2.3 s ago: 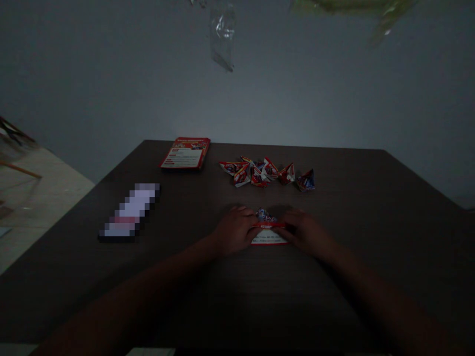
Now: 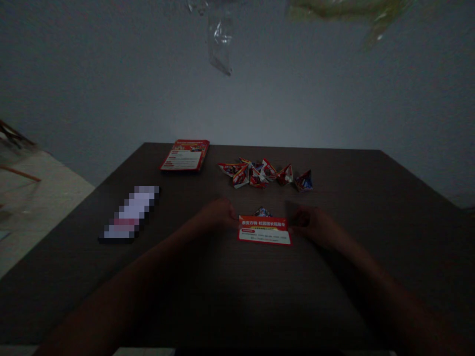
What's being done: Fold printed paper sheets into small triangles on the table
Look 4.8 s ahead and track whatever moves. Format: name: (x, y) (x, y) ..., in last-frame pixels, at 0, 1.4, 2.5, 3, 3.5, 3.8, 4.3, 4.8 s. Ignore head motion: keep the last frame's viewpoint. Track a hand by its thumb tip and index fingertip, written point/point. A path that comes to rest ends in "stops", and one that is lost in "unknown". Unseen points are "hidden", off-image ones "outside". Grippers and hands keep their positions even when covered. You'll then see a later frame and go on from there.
partly folded printed paper sheet: (263, 228) (273, 220) (265, 213) (269, 206) (274, 208) (276, 217) (278, 227) (270, 232)
left hand: (241, 228)/(233, 227) (270, 242)/(268, 218) (262, 222)/(260, 220) (258, 219)/(260, 211) (245, 212)/(251, 192) (256, 226)/(274, 215) (264, 239)/(277, 225) (261, 241)/(268, 229)
right hand: (292, 229)/(292, 221) (283, 215)/(288, 211) (275, 221)/(273, 216) (287, 211)/(291, 211) (292, 207)/(294, 207) (287, 210)/(288, 206) (283, 213)/(282, 204) (273, 233)/(269, 208)

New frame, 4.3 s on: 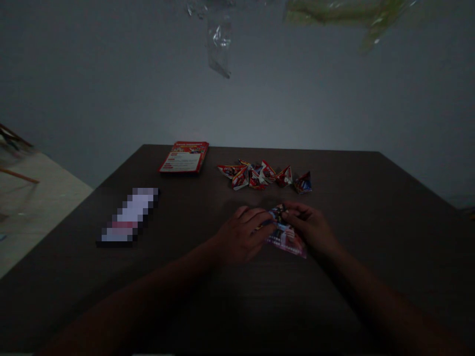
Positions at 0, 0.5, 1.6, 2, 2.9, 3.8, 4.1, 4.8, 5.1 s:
partly folded printed paper sheet: (278, 230) (270, 235) (262, 224) stops
left hand: (264, 242)/(277, 228) (261, 244)/(268, 232) (259, 232)/(257, 230) (258, 230)/(256, 228) (259, 231)/(258, 224) (253, 231)/(255, 223) (244, 231)/(246, 222) (237, 233)/(240, 220) (237, 233)/(243, 220)
right hand: (283, 216)/(282, 206) (273, 237)/(269, 210) (276, 235)/(270, 229) (271, 231)/(271, 229) (270, 229)/(272, 228) (271, 231)/(274, 226) (279, 231)/(280, 224) (293, 232)/(288, 226) (289, 232)/(285, 227)

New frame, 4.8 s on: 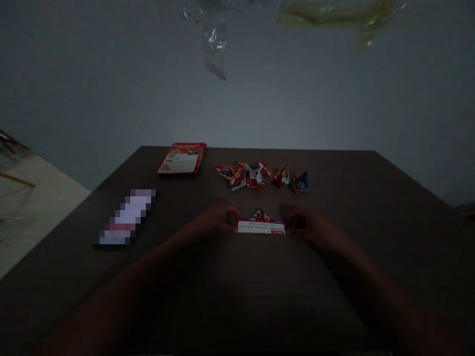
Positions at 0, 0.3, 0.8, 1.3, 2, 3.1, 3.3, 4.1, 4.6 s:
left hand: (235, 232)/(238, 220) (235, 232)/(240, 220) (239, 233)/(243, 222) (246, 238)/(246, 226) (248, 229)/(249, 224) (251, 234)/(256, 230) (251, 235)/(255, 223) (246, 229)/(242, 226) (246, 225)/(241, 228)
right hand: (290, 231)/(286, 225) (286, 231)/(282, 226) (281, 230)/(280, 227) (279, 232)/(279, 228) (282, 230)/(283, 229) (268, 257)/(259, 238) (267, 255)/(259, 239) (260, 261)/(252, 244) (249, 257)/(245, 233)

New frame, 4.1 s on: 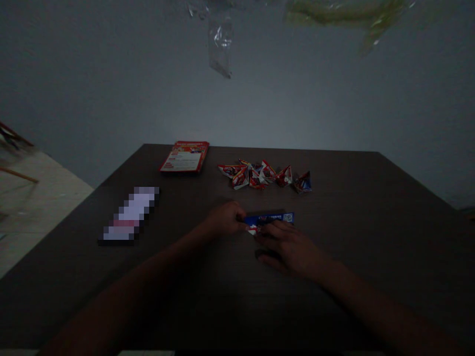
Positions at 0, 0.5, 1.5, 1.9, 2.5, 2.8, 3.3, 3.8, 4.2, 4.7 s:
partly folded printed paper sheet: (265, 223) (266, 222) (267, 228) (265, 226) (269, 225) (263, 218) (261, 216) (256, 216) (258, 217) (264, 209)
left hand: (249, 229)/(244, 225) (249, 224)/(244, 227) (247, 222)/(247, 219) (245, 219)/(246, 217) (265, 236)/(263, 230) (272, 249)/(271, 238) (270, 243)/(268, 241) (266, 235)/(264, 237) (262, 225)/(262, 226) (252, 209)/(251, 223)
right hand: (263, 260)/(255, 243) (252, 257)/(248, 232) (289, 215)/(294, 211) (281, 222)/(278, 223) (275, 225)/(279, 224) (268, 228)/(274, 227) (269, 229)/(270, 226) (268, 234)/(269, 229) (270, 226)/(274, 222) (284, 213)/(288, 210)

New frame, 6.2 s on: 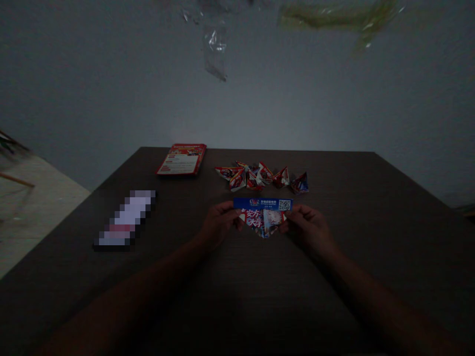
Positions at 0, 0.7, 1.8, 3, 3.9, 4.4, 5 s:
partly folded printed paper sheet: (263, 216) (260, 212) (264, 203) (261, 212) (262, 208) (260, 209) (262, 213)
left hand: (242, 211)/(243, 212) (238, 208)/(232, 206) (242, 209)/(243, 214) (254, 215)/(244, 215) (250, 212)/(245, 212) (249, 210)/(242, 210) (249, 214)/(245, 214)
right hand: (286, 212)/(287, 216) (288, 217)/(282, 213) (287, 211)/(286, 210) (275, 219)/(271, 216) (280, 214)/(279, 208) (286, 214)/(276, 212) (280, 220)/(277, 215)

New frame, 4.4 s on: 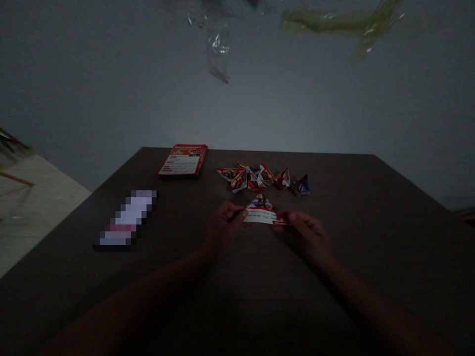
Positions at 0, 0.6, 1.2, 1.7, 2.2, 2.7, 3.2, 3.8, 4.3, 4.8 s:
partly folded printed paper sheet: (261, 211) (263, 215) (266, 214) (267, 215) (265, 212) (266, 215) (266, 216) (265, 217) stops
left hand: (250, 212)/(243, 212) (251, 216)/(246, 216) (251, 218)/(250, 216) (251, 217)/(251, 215) (239, 205)/(253, 211) (252, 214)/(258, 225) (255, 219)/(254, 226) (252, 219)/(256, 219) (256, 221)/(257, 230) (259, 224)/(259, 230)
right hand: (287, 216)/(277, 214) (281, 222)/(278, 217) (283, 218)/(281, 220) (284, 218)/(283, 222) (284, 214)/(285, 219) (283, 217)/(283, 222) (283, 217)/(282, 222) (282, 219)/(276, 220) stops

